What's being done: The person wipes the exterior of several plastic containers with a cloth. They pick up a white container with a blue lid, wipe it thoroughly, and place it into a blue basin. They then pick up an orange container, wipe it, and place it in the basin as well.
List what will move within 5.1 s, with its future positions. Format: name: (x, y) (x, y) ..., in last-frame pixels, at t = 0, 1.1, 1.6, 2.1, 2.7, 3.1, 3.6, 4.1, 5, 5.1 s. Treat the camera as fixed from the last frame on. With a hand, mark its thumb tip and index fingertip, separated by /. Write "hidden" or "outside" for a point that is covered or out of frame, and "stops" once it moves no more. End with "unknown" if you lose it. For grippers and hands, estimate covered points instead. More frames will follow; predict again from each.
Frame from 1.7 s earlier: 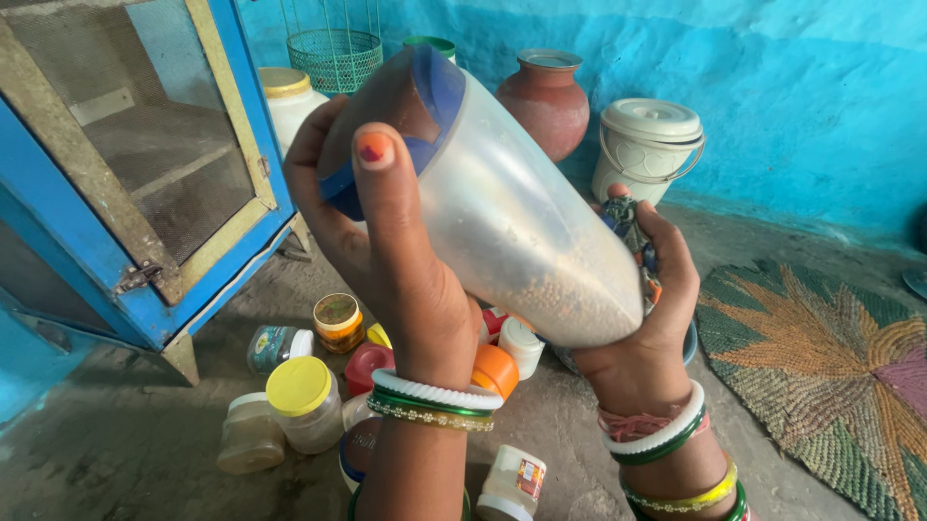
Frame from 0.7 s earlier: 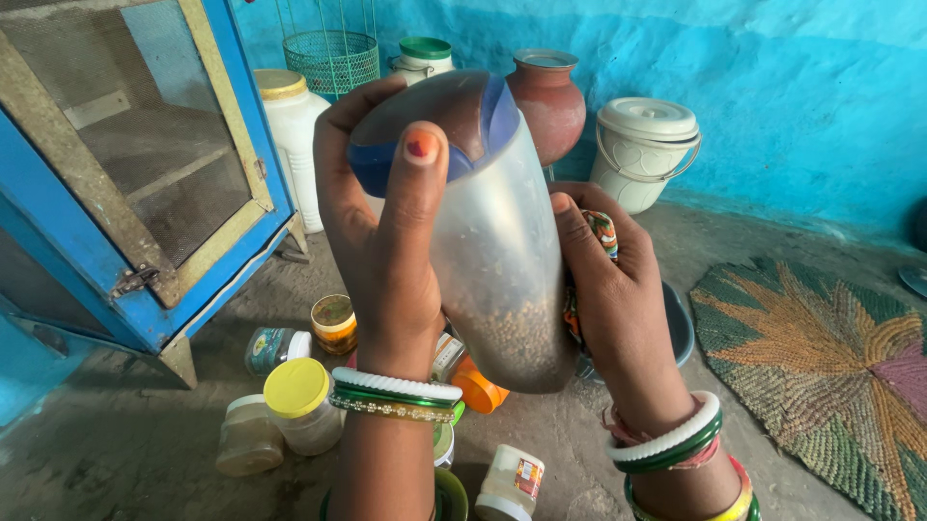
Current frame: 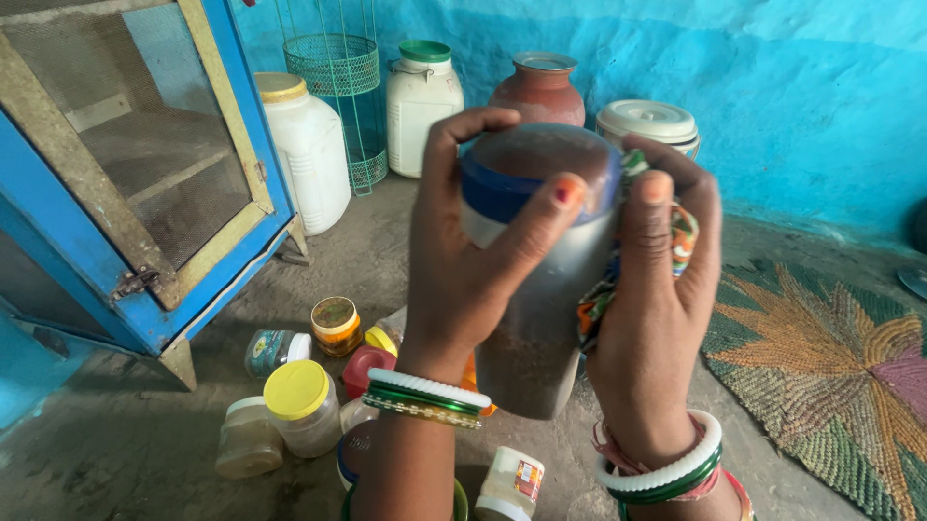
translucent container with blue and brown lid: (536, 260) (535, 261) (505, 247) (511, 263) (524, 248) (533, 264) (537, 265) (485, 222) (452, 223) (454, 224)
multicolored patterned cloth: (637, 253) (644, 243) (603, 248) (613, 234) (620, 243) (638, 243) (639, 244) (592, 250) (577, 268) (576, 266)
left hand: (564, 194)/(510, 132) (583, 206)/(518, 146) (530, 167)/(460, 119) (485, 164)/(479, 121) (469, 135)/(474, 93) (596, 193)/(519, 119) (567, 183)/(517, 123) (518, 162)/(421, 107) (309, 153)/(376, 94) (316, 145)/(380, 92)
right hand: (657, 187)/(623, 163) (643, 188)/(635, 153) (579, 211)/(593, 172) (580, 251)/(573, 153) (545, 235)/(611, 161) (631, 198)/(633, 151) (651, 168)/(597, 143) (575, 202)/(565, 183) (571, 217)/(534, 195) (581, 215)/(541, 197)

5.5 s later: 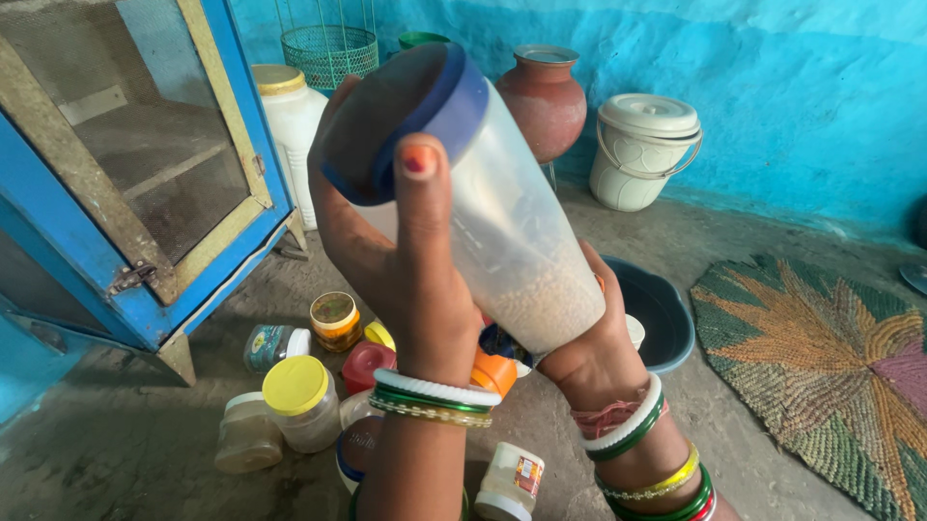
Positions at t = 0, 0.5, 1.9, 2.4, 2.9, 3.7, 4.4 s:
translucent container with blue and brown lid: (471, 203) (455, 189) (433, 172) (440, 178) (471, 196) (571, 256) (592, 284)
multicolored patterned cloth: (507, 344) (544, 333) (531, 331) (572, 275) (588, 254) (687, 206) (673, 202)
left hand: (419, 160)/(359, 97) (455, 169)/(337, 112) (444, 169)/(298, 121) (489, 166)/(332, 106) (525, 163)/(393, 99) (647, 258)/(575, 150) (667, 338)/(593, 138)
right hand: (571, 238)/(525, 222) (587, 243)/(542, 223) (556, 240)/(504, 228) (572, 219)/(553, 213) (570, 206)/(563, 189) (665, 161)/(654, 143) (623, 194)/(624, 167)

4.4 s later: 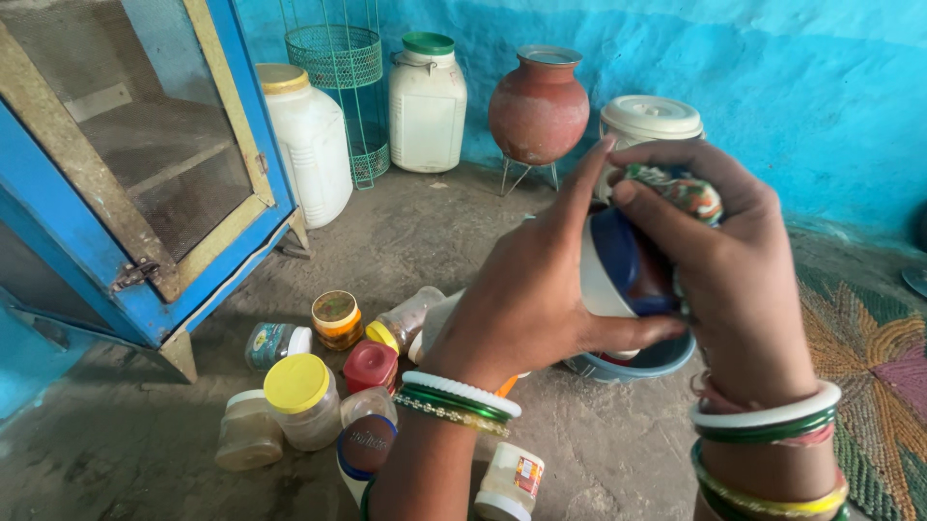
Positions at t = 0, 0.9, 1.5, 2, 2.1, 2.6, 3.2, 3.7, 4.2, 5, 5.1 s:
translucent container with blue and brown lid: (594, 282) (454, 189) (482, 209) (506, 168) (505, 174) (512, 211) (541, 231) (554, 235) (561, 245) (568, 252) (569, 253)
multicolored patterned cloth: (675, 200) (559, 258) (568, 301) (580, 283) (581, 278) (584, 261) (600, 277) (601, 283) stops
left hand: (669, 335)/(595, 137) (521, 141)/(389, 96) (524, 156)/(396, 79) (599, 173)/(433, 107) (591, 190)/(430, 121) (556, 207)/(473, 149) (581, 236)/(505, 184) (587, 248)/(541, 196) (590, 265)/(537, 205) (594, 271)/(553, 222) (594, 270)/(551, 219)
right hand: (625, 192)/(626, 165) (544, 219)/(544, 180) (545, 232)/(517, 218) (592, 217)/(577, 202) (589, 215)/(577, 198) (561, 212)/(550, 199) (550, 299)/(554, 232) (555, 298)/(563, 244) (561, 300)/(574, 255) (566, 302)/(590, 254) (567, 302)/(592, 254)

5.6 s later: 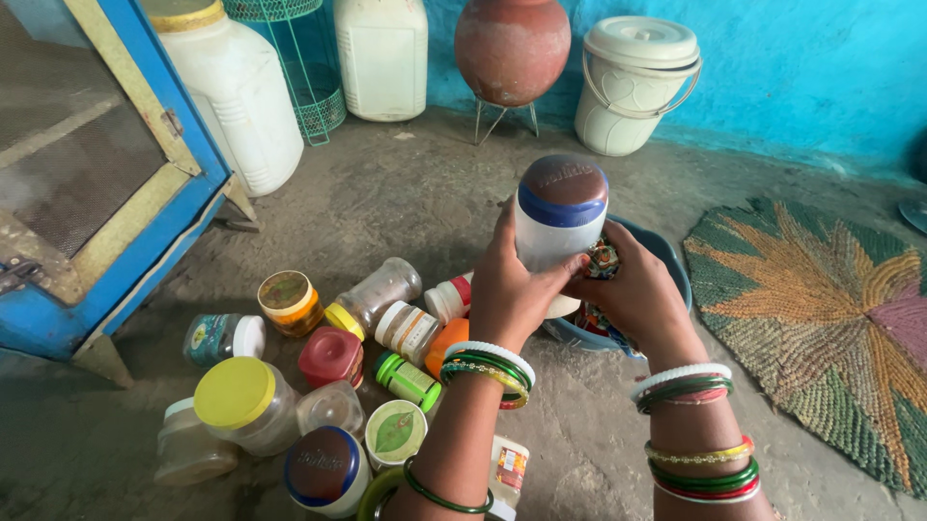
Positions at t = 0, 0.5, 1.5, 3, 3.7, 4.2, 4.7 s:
translucent container with blue and brown lid: (558, 227) (572, 235) (584, 251) (594, 267) (591, 281) (589, 290) (579, 293)
multicolored patterned cloth: (600, 266) (609, 271) (619, 282) (612, 303) (608, 317) stops
left hand: (587, 258)/(523, 188) (592, 273)/(534, 201) (600, 288)/(551, 219) (599, 314)/(555, 240) (598, 323)/(554, 259) (599, 327)/(555, 273) (591, 328)/(554, 280)
right hand: (559, 283)/(594, 223) (577, 285)/(605, 230) (593, 290)/(620, 238) (583, 305)/(617, 265) (581, 316)/(612, 278) (583, 325)/(611, 292) (578, 325)/(611, 288)

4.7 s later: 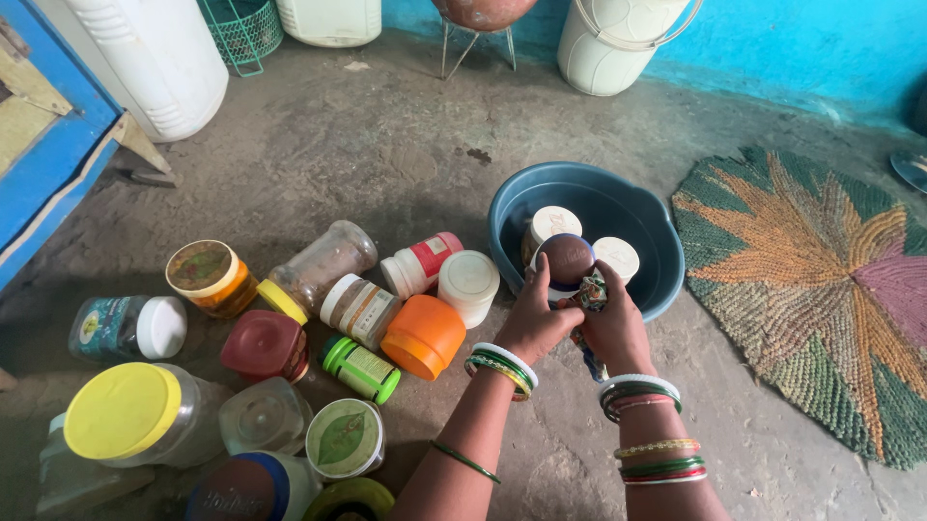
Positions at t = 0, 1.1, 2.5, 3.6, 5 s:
multicolored patterned cloth: (591, 295) (562, 295) (512, 321) (495, 331) (556, 328)
round orange container: (424, 336) (424, 336) (414, 337) (445, 350) (488, 475)
left hand: (578, 312)/(536, 252) (498, 311)/(478, 277) (448, 354)/(444, 287) (453, 359)/(420, 308) (546, 425)/(481, 263)
right hand: (562, 306)/(601, 261) (531, 307)/(574, 261) (485, 339)/(509, 286) (469, 349)/(492, 299) (564, 277)/(555, 273)

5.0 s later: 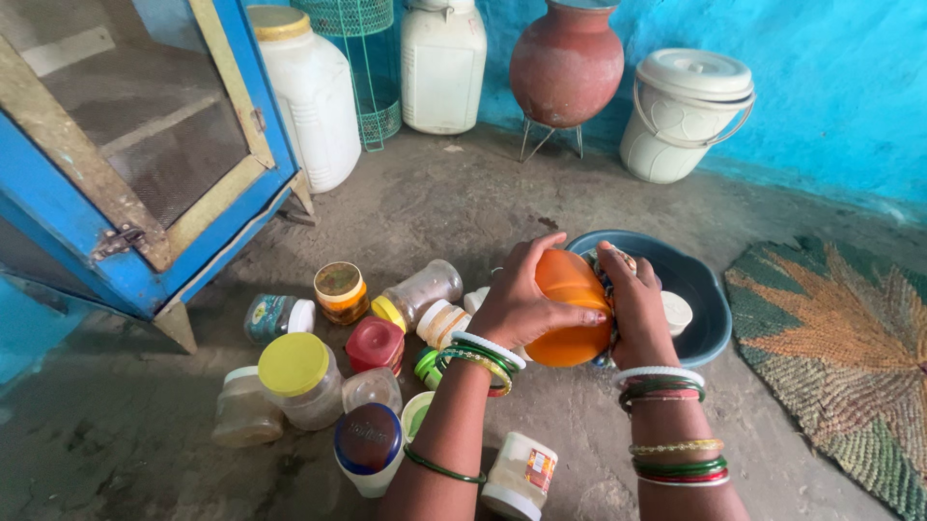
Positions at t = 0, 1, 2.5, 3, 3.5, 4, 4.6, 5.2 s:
multicolored patterned cloth: (604, 282) (600, 207) (669, 181) (669, 184) (669, 203) (717, 161) (709, 178) (707, 192)
round orange container: (566, 308) (581, 277) (583, 183) (605, 208) (588, 169) (619, 201) (613, 176) (603, 182)
left hand: (596, 319)/(559, 233) (624, 287)/(532, 128) (565, 158)/(526, 154) (584, 165)/(554, 167) (578, 141)/(536, 132) (620, 154)/(628, 135) (609, 145)/(599, 123) (592, 135)/(573, 130)
right hand: (609, 243)/(604, 252) (600, 167)/(568, 166) (654, 156)/(663, 127) (687, 146)/(664, 133) (641, 175)/(668, 146) (682, 161)/(684, 105) (683, 156)/(688, 120) (698, 162)/(689, 134)

